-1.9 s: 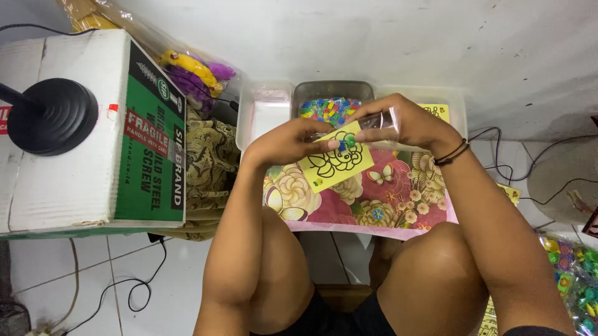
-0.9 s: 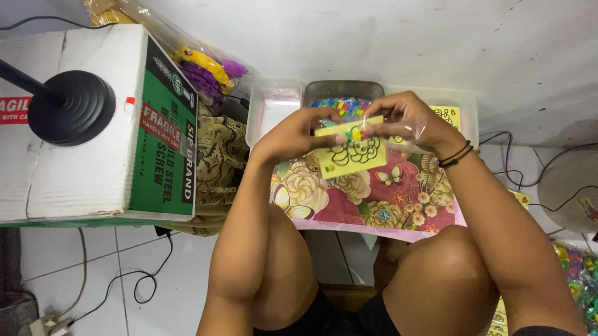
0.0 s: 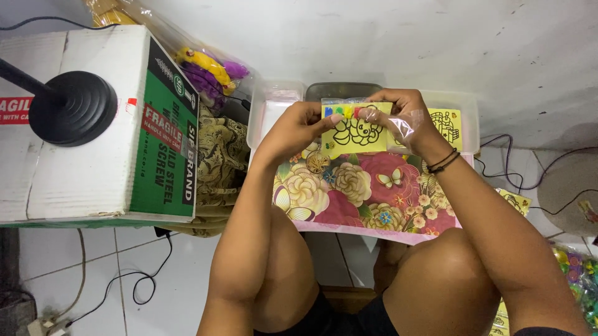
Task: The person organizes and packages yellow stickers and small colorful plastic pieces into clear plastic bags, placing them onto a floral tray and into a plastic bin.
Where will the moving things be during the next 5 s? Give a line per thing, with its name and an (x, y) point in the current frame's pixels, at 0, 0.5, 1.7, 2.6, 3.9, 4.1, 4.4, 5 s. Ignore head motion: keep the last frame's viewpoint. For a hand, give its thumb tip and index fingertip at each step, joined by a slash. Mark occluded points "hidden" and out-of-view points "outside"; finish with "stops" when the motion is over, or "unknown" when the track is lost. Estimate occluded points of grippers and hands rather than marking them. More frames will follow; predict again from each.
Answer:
yellow card with flower cartoon: (355, 131) (331, 84) (341, 132) (331, 110) (359, 137) (358, 139) stops
clear plastic bag: (366, 126) (335, 80) (346, 129) (338, 106) (377, 134) (375, 137) stops
small colorful plastic pieces: (344, 112) (312, 74) (341, 114) (313, 95) (339, 122) stops
thin wooden stick: hidden hidden hidden (421, 99) (405, 135) (397, 138) (392, 146) hidden
left hand: (337, 120)/(337, 130) (306, 81)/(314, 87) (330, 115)/(317, 126) (308, 97)/(313, 102) (327, 127)/(335, 125) (334, 130)/(337, 124) (351, 151)/(337, 125) (353, 155)/(336, 124)
right hand: (362, 114)/(363, 110) (383, 108)/(371, 113) (332, 160)/(324, 144) (428, 97)/(429, 88) (406, 138)/(413, 125) (402, 141)/(408, 129) (398, 149)/(403, 139) (398, 154)/(402, 146)

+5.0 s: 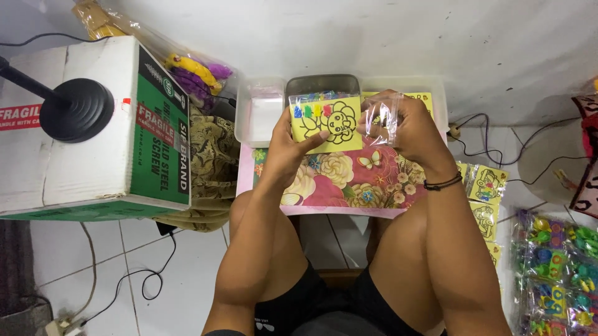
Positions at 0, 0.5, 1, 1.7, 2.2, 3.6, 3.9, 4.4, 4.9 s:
yellow card with flower cartoon: (327, 125) (327, 125) (327, 125) (322, 120) (322, 112) (339, 141) (339, 134) (352, 142) (347, 135)
clear plastic bag: (340, 120) (340, 120) (339, 121) (328, 116) (325, 108) (340, 136) (339, 129) (349, 142) (345, 135)
small colorful plastic pieces: (313, 111) (314, 111) (314, 113) (307, 108) (304, 105) (325, 154) (329, 156) (336, 157) (331, 146)
left hand: (326, 136)/(310, 110) (328, 135)/(311, 109) (328, 136)/(311, 110) (322, 131)/(304, 109) (320, 124)/(302, 110) (319, 120)/(316, 115) (329, 128)/(323, 110) (323, 123)/(323, 123) (323, 129)/(328, 120)
right hand: (361, 129)/(364, 122) (355, 126)/(363, 117) (357, 128)/(358, 128) (402, 90)/(351, 114) (374, 115)/(416, 57) (363, 132)/(356, 108) (365, 128)/(362, 116) (374, 115)/(370, 113) (377, 116)/(374, 90)

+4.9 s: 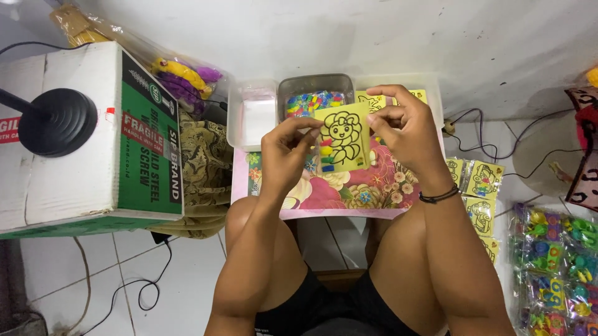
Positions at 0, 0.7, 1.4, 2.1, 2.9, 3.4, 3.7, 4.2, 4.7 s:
yellow card with flower cartoon: (342, 138) (377, 123) (544, 174) (522, 216) (478, 216) (479, 213) (489, 211) hidden hidden
clear plastic bag: (340, 138) (374, 124) (541, 172) (520, 215) (476, 215) (477, 212) (488, 209) hidden hidden
small colorful plastic pieces: (326, 150) (361, 143) (513, 179) (499, 216) hidden hidden hidden hidden hidden
left hand: (317, 132)/(322, 124) (320, 132)/(328, 121) (349, 151)/(352, 143) (342, 163)/(348, 157) (341, 162)/(345, 156) (343, 161)/(346, 153) (340, 157)/(342, 147) (308, 149)/(308, 139) (274, 165)/(270, 158)
right hand: (373, 117)/(369, 91) (399, 117)/(392, 102) (570, 183)/(573, 174) (542, 223)/(544, 217) (477, 221)/(482, 214) (466, 223)/(473, 212) (491, 207)/(498, 197) (464, 120)/(460, 117) (316, 133)/(312, 126)

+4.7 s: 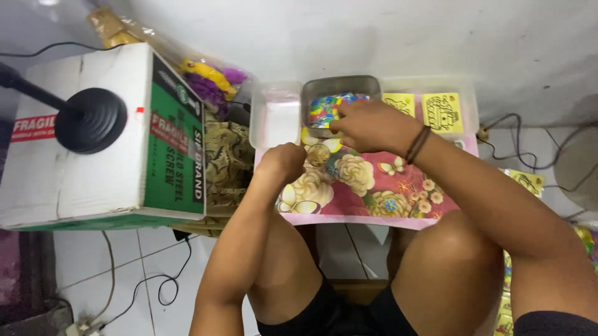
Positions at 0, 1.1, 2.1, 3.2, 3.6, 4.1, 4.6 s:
clear plastic bag: hidden hidden (329, 105) (354, 147) (354, 147) (356, 141) (356, 133)
left hand: (300, 170)/(296, 163) (300, 171)/(296, 169) (320, 120)/(329, 120) (349, 149)/(352, 146) (348, 149)/(349, 146) (341, 150)/(338, 148) (343, 145)/(336, 143)
right hand: (345, 139)/(341, 133) (285, 120)/(282, 123) (349, 123)/(352, 115) (367, 152)/(360, 135) (360, 146)/(364, 144) (365, 133)/(364, 119) (375, 114)/(376, 120)

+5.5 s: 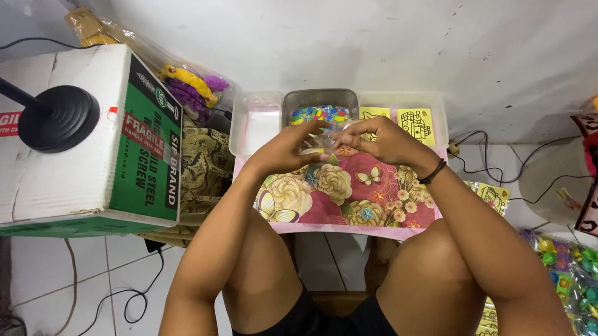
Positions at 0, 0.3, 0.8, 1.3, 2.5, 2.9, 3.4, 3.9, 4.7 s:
yellow card with tank drawing: (416, 126) (416, 126) (416, 126) (416, 126) (416, 126) (416, 126) (419, 123) (421, 125) (379, 87)
left hand: (324, 159)/(328, 126) (313, 154)/(325, 134) (323, 161)/(325, 128) (322, 157)/(328, 136) (320, 159)/(326, 132) (319, 158)/(325, 132) (320, 158)/(326, 132) (318, 159)/(322, 131) (318, 143)/(315, 133)
right hand: (344, 139)/(338, 148) (346, 135)/(341, 149) (345, 125)/(348, 152) (346, 127)/(334, 144) (414, 115)/(410, 117) (403, 136)/(416, 128) (418, 128)/(424, 131) (430, 103)/(421, 106) (405, 92)/(410, 82)

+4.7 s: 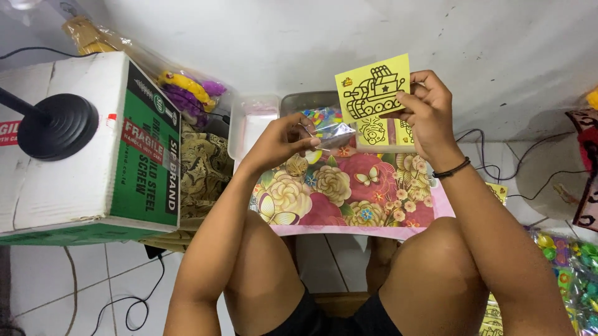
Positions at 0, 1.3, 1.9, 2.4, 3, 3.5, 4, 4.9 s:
clear plastic bag: (331, 135) (335, 140) (342, 132) (341, 142) (336, 143) (335, 144) (342, 124) (323, 116)
yellow card with tank drawing: (374, 88) (353, 117) (335, 138) (328, 148) (322, 150) (323, 147) (331, 123) (311, 115)
left hand: (315, 145)/(313, 135) (325, 145)/(332, 137) (327, 139)/(333, 133) (331, 136)/(337, 128) (329, 138)/(334, 122) (323, 132)/(329, 122) (321, 135)/(325, 128) (300, 122)/(305, 115)
right hand: (401, 92)/(405, 82) (380, 110)/(377, 91) (373, 111)/(358, 114) (364, 122)/(354, 134) (352, 130)/(356, 122) (354, 144)/(351, 137) (367, 123)/(368, 115) (389, 92)/(374, 102)

